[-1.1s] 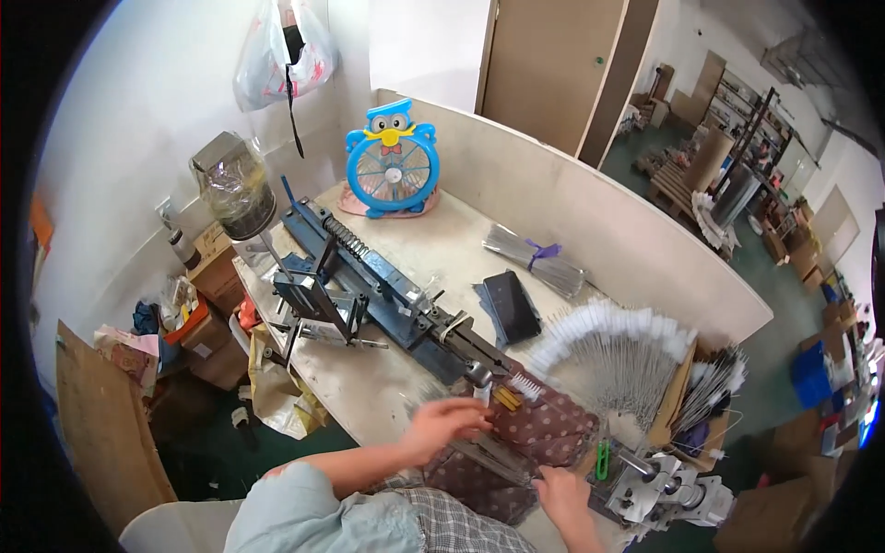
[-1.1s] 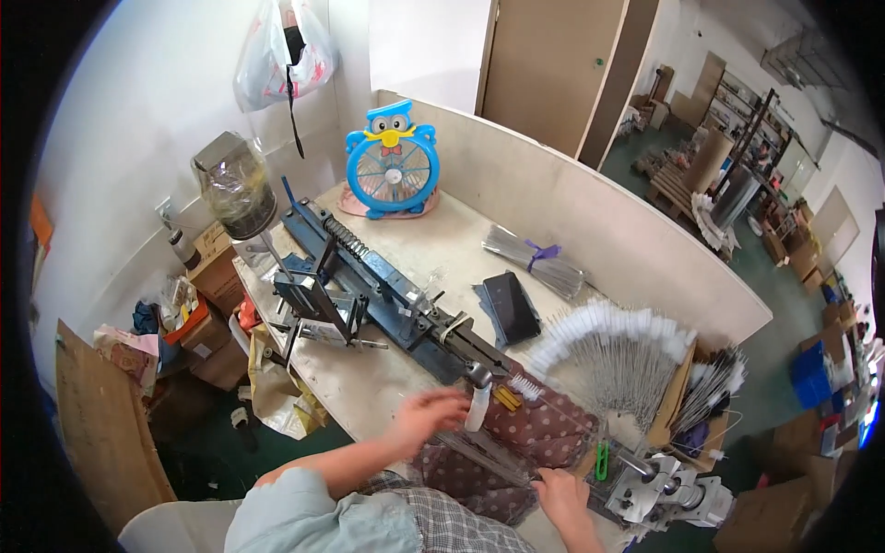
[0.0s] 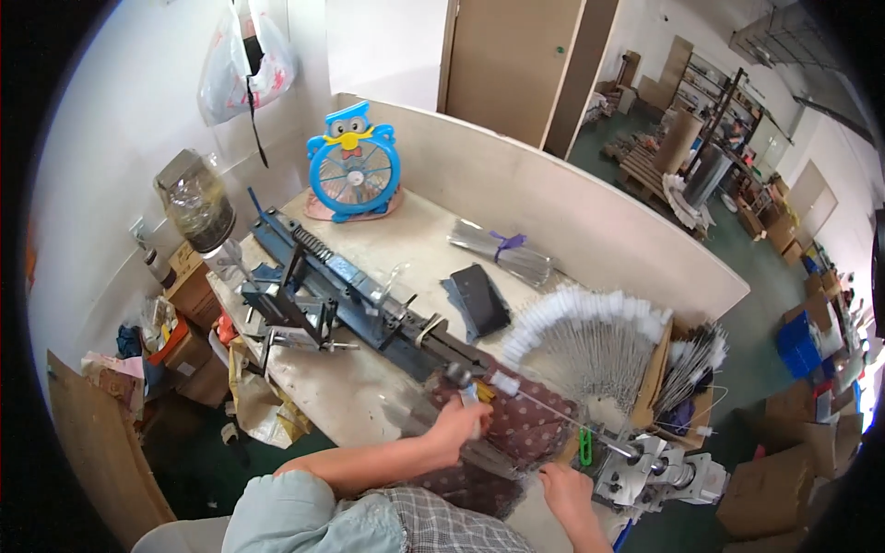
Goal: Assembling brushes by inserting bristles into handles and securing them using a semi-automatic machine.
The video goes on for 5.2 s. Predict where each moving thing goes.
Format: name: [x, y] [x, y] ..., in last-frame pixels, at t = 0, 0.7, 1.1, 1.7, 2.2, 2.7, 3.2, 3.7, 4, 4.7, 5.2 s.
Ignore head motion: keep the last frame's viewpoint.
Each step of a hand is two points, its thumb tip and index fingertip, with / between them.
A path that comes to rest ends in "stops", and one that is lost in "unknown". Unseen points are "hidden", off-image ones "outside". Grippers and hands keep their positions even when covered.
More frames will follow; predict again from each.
white-bristled wire brush: [509, 384] [540, 428] [514, 382] hidden hidden hidden hidden hidden hidden hidden hidden
white-wrapped machine lever: [470, 406] [497, 393] [497, 393] [497, 393] [480, 399] [469, 398] [456, 399] [456, 399] hidden hidden hidden
brass bristle clip: [485, 393] [485, 393] [485, 393] [485, 393] [485, 393] [485, 393] [485, 405] [495, 416] [530, 388] [517, 375] [500, 381]
thin metal wire stem: hidden hidden hidden [518, 396] [476, 368] [501, 382] [537, 403] [537, 403] hidden hidden hidden
tuft of white bristles: hidden hidden hidden hidden hidden hidden hidden [332, 347] [492, 392] [490, 373] [491, 374]
left hand: [495, 408]/[495, 410] [548, 442]/[553, 434] [571, 418]/[570, 415] [498, 435]/[499, 432] [460, 384]/[454, 402] [478, 400]/[474, 400] [366, 357]/[369, 363] [340, 351]/[344, 357] [482, 398]/[487, 403] [485, 378]/[490, 384] [476, 372]/[494, 388]
right hand: [542, 474]/[549, 475] [692, 469]/[695, 455] [610, 420]/[613, 410] [528, 404]/[530, 401] [484, 372]/[488, 371] [507, 406]/[508, 394] [481, 411]/[491, 403] [504, 419]/[507, 407] [543, 395]/[545, 385] [528, 383]/[533, 375] [507, 378]/[507, 372]

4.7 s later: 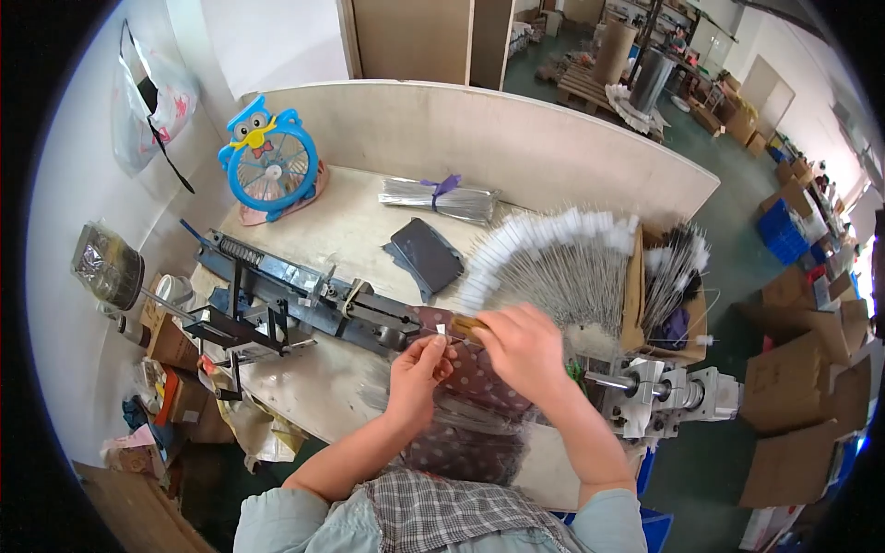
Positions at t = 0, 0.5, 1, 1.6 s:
brass bristle clip: [467, 328] [454, 338] [446, 333] [439, 332]
right hand: [481, 334]/[484, 324] [459, 333]/[459, 326] [450, 345]/[451, 324] [455, 351]/[451, 332]

